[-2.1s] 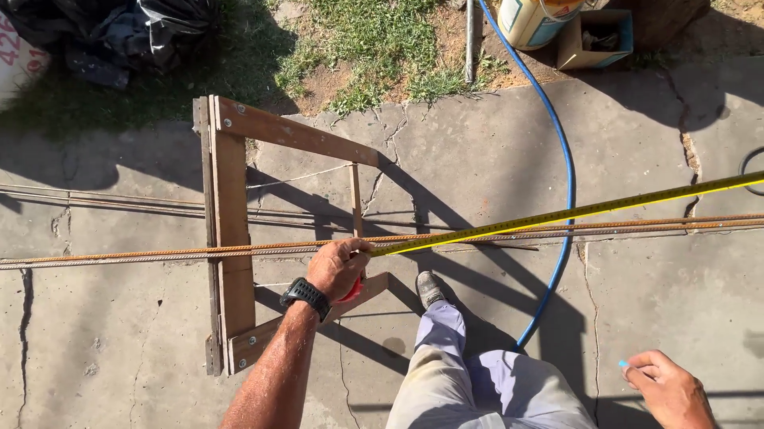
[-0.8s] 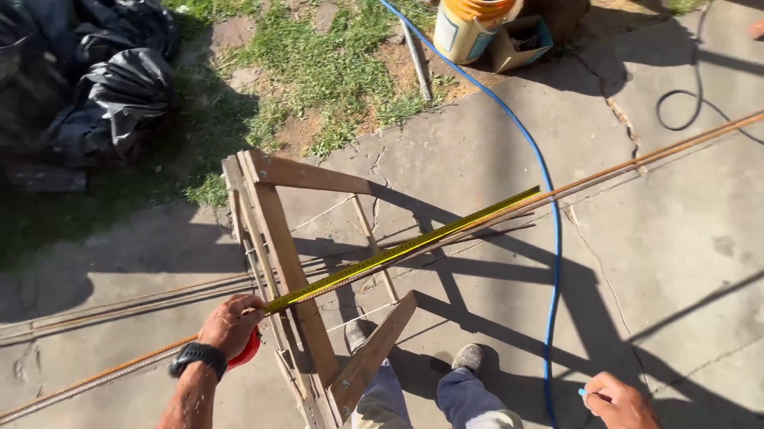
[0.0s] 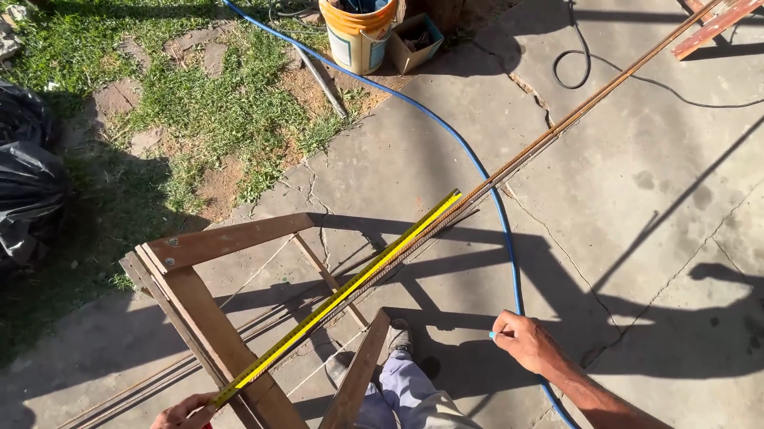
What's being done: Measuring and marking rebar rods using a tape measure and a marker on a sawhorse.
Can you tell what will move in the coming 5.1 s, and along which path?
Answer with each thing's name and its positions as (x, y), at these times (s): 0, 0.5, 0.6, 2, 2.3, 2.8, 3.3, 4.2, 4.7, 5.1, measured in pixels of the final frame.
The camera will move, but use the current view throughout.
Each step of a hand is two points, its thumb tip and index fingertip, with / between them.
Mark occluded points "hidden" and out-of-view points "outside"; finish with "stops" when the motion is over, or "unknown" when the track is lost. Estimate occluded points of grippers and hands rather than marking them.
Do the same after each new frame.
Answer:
red tape measure with yellow blade: (205, 423) (205, 428) outside outside outside stops
small blue chalk marker: (492, 335) (463, 313) (458, 305) (407, 253) (409, 253) (409, 284) (336, 314) (343, 339) (251, 381) (245, 382)
left hand: (212, 403)/(220, 400) (212, 402)/(219, 400) (211, 402)/(219, 399) (209, 405)/(217, 399) (208, 404)/(218, 399) (207, 403)/(219, 396) (212, 411)/(220, 399) (206, 411)/(218, 400) (196, 416)/(212, 405) (194, 414)/(211, 405)
right hand: (497, 338)/(499, 340) (469, 314)/(471, 316) (465, 306)/(466, 306) (412, 252)/(413, 249) (414, 254)/(413, 252) (413, 285)/(411, 282) (342, 315)/(340, 311) (347, 337)/(343, 336) (258, 381)/(255, 379) (252, 381)/(250, 382)

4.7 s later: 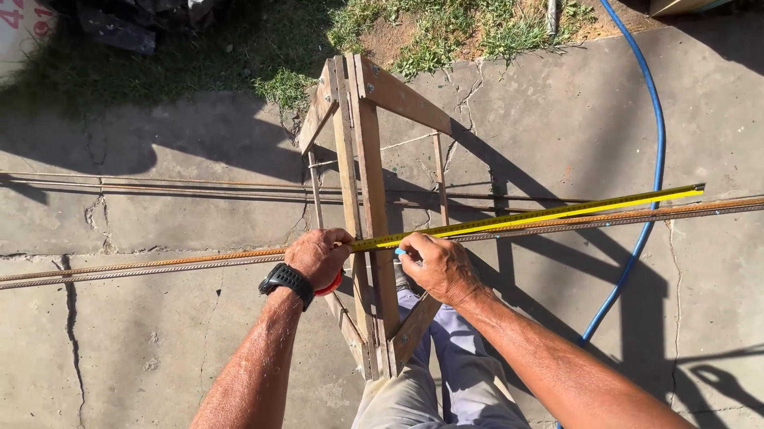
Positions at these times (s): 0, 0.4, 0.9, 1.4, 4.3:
small blue chalk marker: (400, 251) (388, 248) (388, 249) (454, 287) (290, 386)
right hand: (406, 255)/(405, 252) (394, 250)/(393, 250) (397, 250)/(394, 252) (458, 293)/(459, 287) (292, 392)/(295, 393)

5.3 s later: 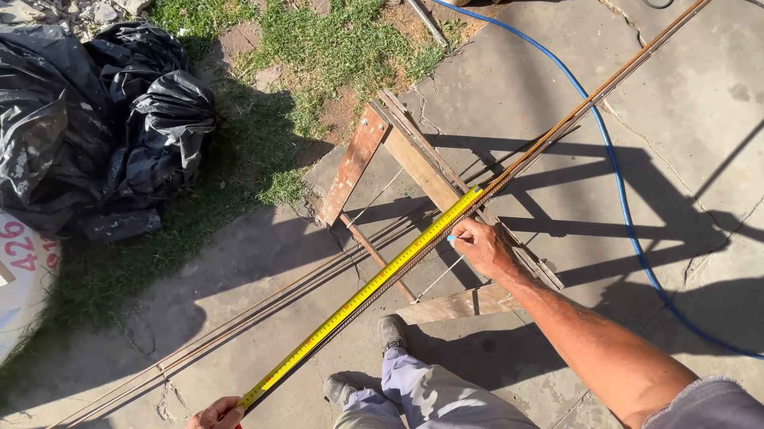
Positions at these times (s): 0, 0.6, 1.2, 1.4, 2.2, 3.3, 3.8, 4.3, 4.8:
red tape measure with yellow blade: (235, 424) outside outside outside outside outside outside outside outside
small blue chalk marker: (451, 238) (424, 248) (422, 249) (425, 250) (388, 299) (358, 322) (339, 342) (280, 386) (274, 387)
left hand: (242, 407)/(242, 404) (242, 405)/(246, 399) (241, 404)/(247, 397) (242, 404)/(248, 397) (236, 404)/(247, 400) (235, 414)/(248, 404) (228, 420)/(241, 410) (232, 415)/(246, 409) (229, 413)/(245, 407)
right hand: (453, 242)/(455, 240) (424, 250)/(429, 247) (427, 247)/(430, 251) (428, 253)/(431, 252) (390, 301)/(392, 298) (364, 321)/(361, 320) (343, 343)/(343, 338) (285, 390)/(283, 380) (280, 390)/(278, 387)

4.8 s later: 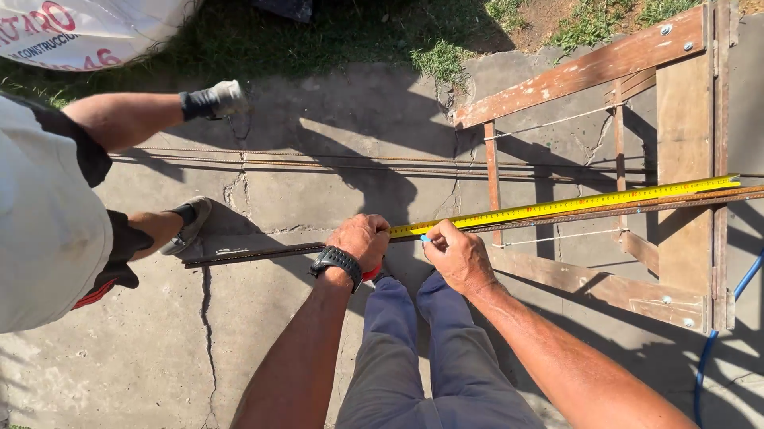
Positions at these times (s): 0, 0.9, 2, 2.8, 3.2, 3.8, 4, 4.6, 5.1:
red tape measure with yellow blade: (371, 268) (370, 267) (259, 289) (127, 296) (144, 290) (139, 291) stops
small blue chalk marker: (425, 238) (424, 240) (457, 182) (286, 195) (255, 208) (260, 211) (257, 212) (318, 219) (300, 276)
left hand: (379, 234)/(389, 238) (378, 237)/(391, 237) (286, 258)/(298, 258) (148, 267)/(168, 259) (166, 260)/(178, 261) (163, 260)/(178, 259) (163, 259)/(179, 260) (156, 268)/(176, 258) (159, 268)/(181, 259)
right hand: (429, 244)/(430, 240) (429, 243)/(430, 240) (461, 190)/(464, 183) (291, 200)/(291, 193) (260, 213)/(262, 209) (263, 217)/(265, 214) (261, 216)/(262, 215) (319, 225)/(327, 220) (301, 281)/(302, 274)

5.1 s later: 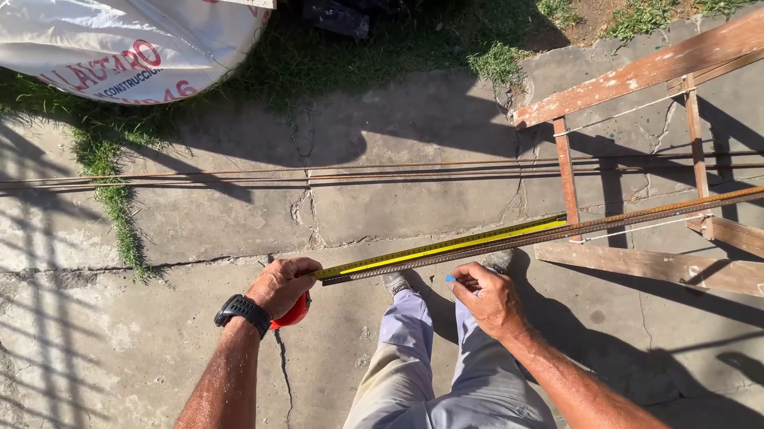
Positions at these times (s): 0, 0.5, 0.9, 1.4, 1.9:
small blue chalk marker: (450, 279) (463, 260) (462, 256) stops
right hand: (453, 284)/(453, 277) (465, 265)/(468, 260) (465, 263)/(467, 257) stops

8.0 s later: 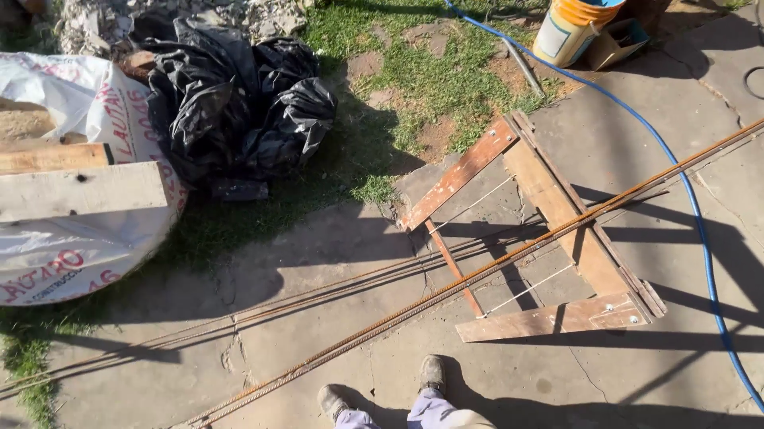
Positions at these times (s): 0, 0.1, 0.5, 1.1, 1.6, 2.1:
small blue chalk marker: hidden hidden hidden (321, 371) (294, 365) (297, 367)

